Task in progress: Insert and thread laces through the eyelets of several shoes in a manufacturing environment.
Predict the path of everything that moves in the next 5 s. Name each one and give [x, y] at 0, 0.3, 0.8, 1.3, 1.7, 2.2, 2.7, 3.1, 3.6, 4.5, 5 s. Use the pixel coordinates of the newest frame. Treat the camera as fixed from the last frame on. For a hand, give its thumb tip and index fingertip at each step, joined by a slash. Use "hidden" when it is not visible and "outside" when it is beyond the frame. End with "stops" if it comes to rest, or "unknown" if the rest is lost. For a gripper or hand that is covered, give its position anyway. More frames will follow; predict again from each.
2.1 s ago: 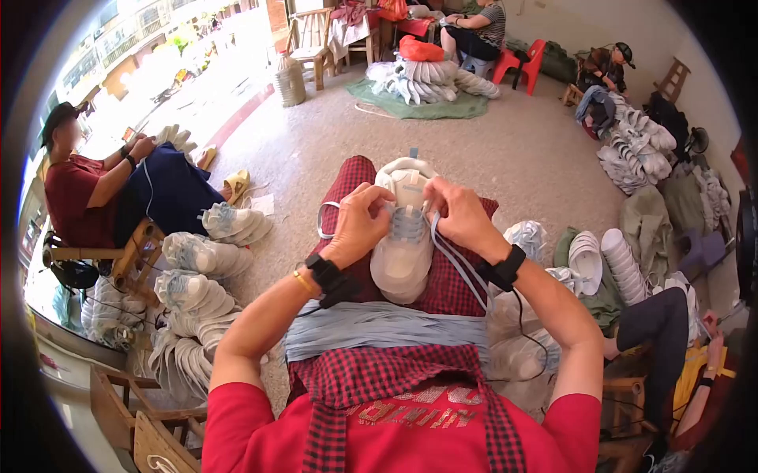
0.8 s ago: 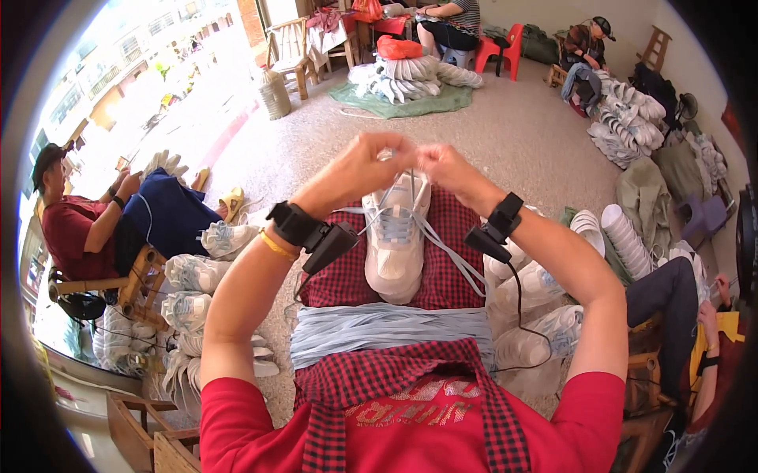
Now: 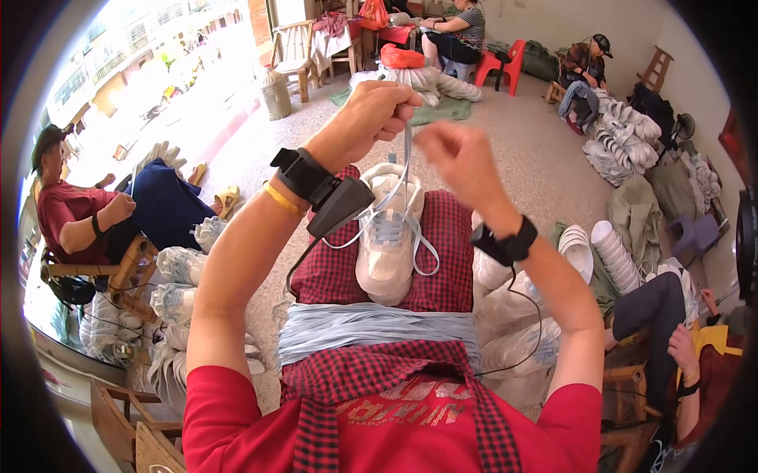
left hand: [413, 94]/[420, 107] [333, 98]/[344, 102] [198, 181]/[203, 176] [354, 205]/[352, 200] [365, 210]/[360, 210] [356, 202]/[356, 197] [341, 198]/[341, 193] [292, 193]/[297, 187] [153, 186]/[152, 181] [365, 206]/[367, 201] [359, 207]/[360, 204]
right hand: [417, 133]/[416, 139] [433, 161]/[422, 176] [563, 169]/[551, 168] [458, 201]/[452, 179] [435, 184]/[442, 190] [433, 224]/[438, 227] [459, 218]/[464, 204] [486, 218]/[486, 215] [643, 219]/[640, 213] [418, 211]/[418, 208] [418, 211]/[409, 202]

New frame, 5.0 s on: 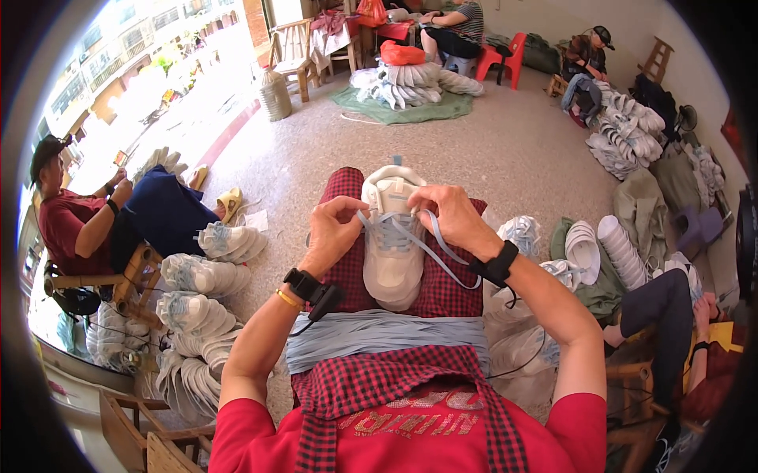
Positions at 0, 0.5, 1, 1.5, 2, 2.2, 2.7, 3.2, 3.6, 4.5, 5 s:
light blue shoelace: [394, 229] [397, 225] [380, 228] [374, 226] [374, 219] [388, 222] [405, 231] [391, 232] [393, 228] [402, 228] [392, 217]
left hand: [365, 212]/[364, 207] [364, 207]/[376, 192] [350, 210]/[359, 202] [358, 204]/[354, 204] [373, 143]/[376, 150] [383, 134]/[388, 134] [427, 17]/[426, 32] [437, 36]/[442, 59] [402, 98]/[399, 96] [400, 208]/[411, 209] [294, 162]/[297, 166]
right hand: [425, 214]/[415, 205] [419, 208]/[411, 201] [406, 211]/[406, 206] [379, 201]/[379, 191] [370, 169]/[371, 162] [398, 118]/[400, 122] outside [422, 146]/[425, 141] [488, 139]/[477, 156] [534, 160]/[511, 191] [522, 192]/[516, 191]

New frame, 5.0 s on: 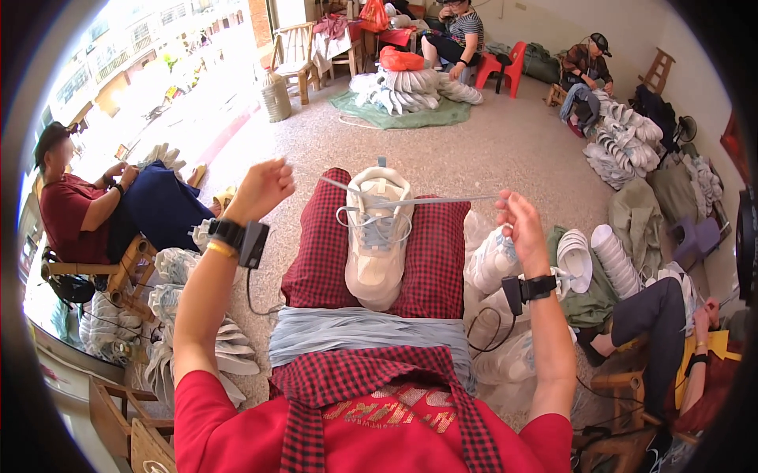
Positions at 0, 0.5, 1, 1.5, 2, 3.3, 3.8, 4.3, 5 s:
light blue shoelace: [378, 218] [380, 217] [379, 218] [378, 223] [381, 223] [395, 220] [383, 225] stops
left hand: [285, 162]/[288, 165] [343, 207]/[351, 189] [267, 188]/[274, 179] [270, 185]/[276, 177] [345, 204]/[350, 197] [369, 200]/[373, 194] [354, 202]/[357, 190] [356, 199]/[354, 188] [366, 204]/[362, 185]
right hand: [510, 197]/[504, 196] [430, 215]/[431, 207] [495, 207]/[494, 206] [472, 201]/[468, 198] [415, 207]/[417, 203] [426, 198]/[420, 202] [399, 150]/[395, 158] [386, 186]/[381, 178] [375, 201]/[365, 184]

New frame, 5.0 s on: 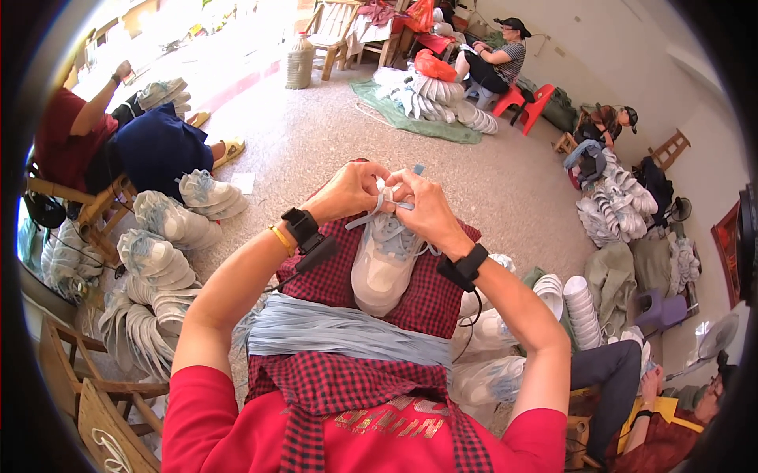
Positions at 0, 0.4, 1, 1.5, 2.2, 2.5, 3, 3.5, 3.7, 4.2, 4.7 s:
white shoe upper with blue laces: [386, 251] [393, 246] [393, 236] [444, 214] [504, 200] [497, 223] [463, 213] [402, 264] [370, 290] hidden hidden
white shoe upper with blue laces: hidden hidden hidden [379, 252] [474, 202] [468, 222] hidden hidden hidden hidden hidden
unlaced white shoe upper: hidden hidden hidden hidden [381, 249] [385, 253] [308, 101] [374, 214] [386, 209] [394, 238] [401, 247]
light blue shoelace: [392, 227] [401, 221] [397, 221] [465, 196] [527, 196] [519, 223] [507, 215] hidden hidden hidden hidden
left hand: [387, 204]/[385, 183] [367, 211]/[392, 187] [350, 189]/[367, 176] [385, 188]/[384, 194] [399, 193]/[393, 204] [407, 215]/[402, 216] [233, 94]/[260, 86] [357, 136]/[370, 137] [376, 171]/[396, 154] [402, 182]/[403, 156] [421, 205]/[417, 183]
right hand: [397, 203]/[392, 183] [457, 182]/[456, 177] [417, 186]/[417, 177] [482, 172]/[467, 173] [526, 196]/[508, 186] [519, 215]/[504, 202] [509, 202]/[497, 188] [421, 213]/[413, 196] [452, 205]/[452, 181] [426, 215]/[423, 198] [433, 209]/[432, 197]

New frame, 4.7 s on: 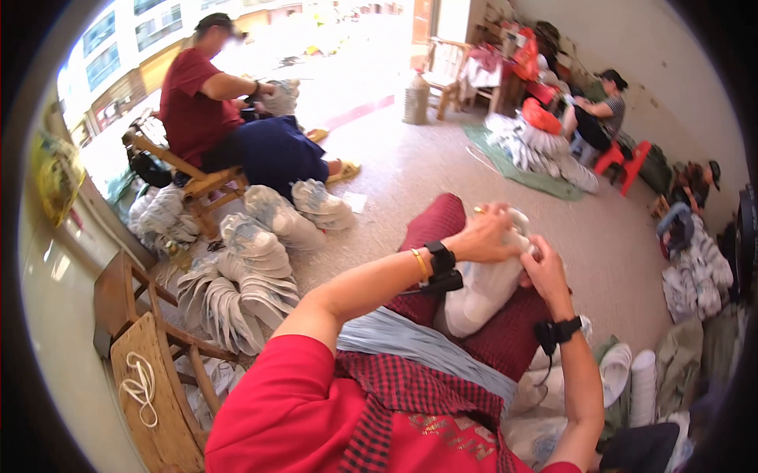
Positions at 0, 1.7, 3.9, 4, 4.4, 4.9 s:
light blue shoelace: hidden hidden [502, 199] [515, 306] [499, 342] [536, 346]
left hand: [510, 247]/[509, 226] [443, 305]/[444, 303] [338, 70]/[359, 66] [481, 190]/[487, 200] [512, 315]/[502, 313] [510, 336]/[498, 334]
right hand: [520, 252]/[521, 241] [471, 340]/[473, 338] [595, 355]/[598, 356] [596, 349]/[600, 346] [534, 318]/[515, 323] [588, 336]/[588, 330]

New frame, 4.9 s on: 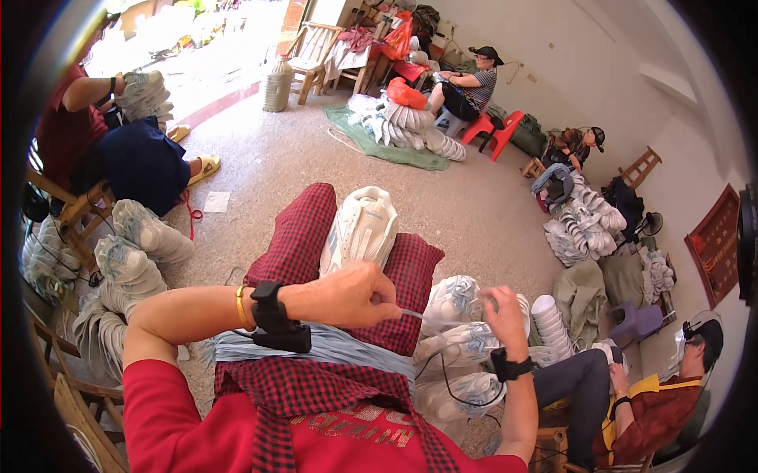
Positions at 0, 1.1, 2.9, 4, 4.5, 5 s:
unlaced white shoe upper: [359, 236] [356, 255] stops
light blue shoelace: [426, 318] [366, 269] [308, 247] [366, 261] [348, 245] [488, 453]
left hand: [395, 315]/[383, 314] [352, 260]/[345, 259] unknown
right hand: [480, 298]/[477, 292] [375, 265]/[378, 262] [416, 276]/[416, 276] [548, 313]/[544, 307] [663, 343]/[667, 333] [671, 362]/[678, 356]

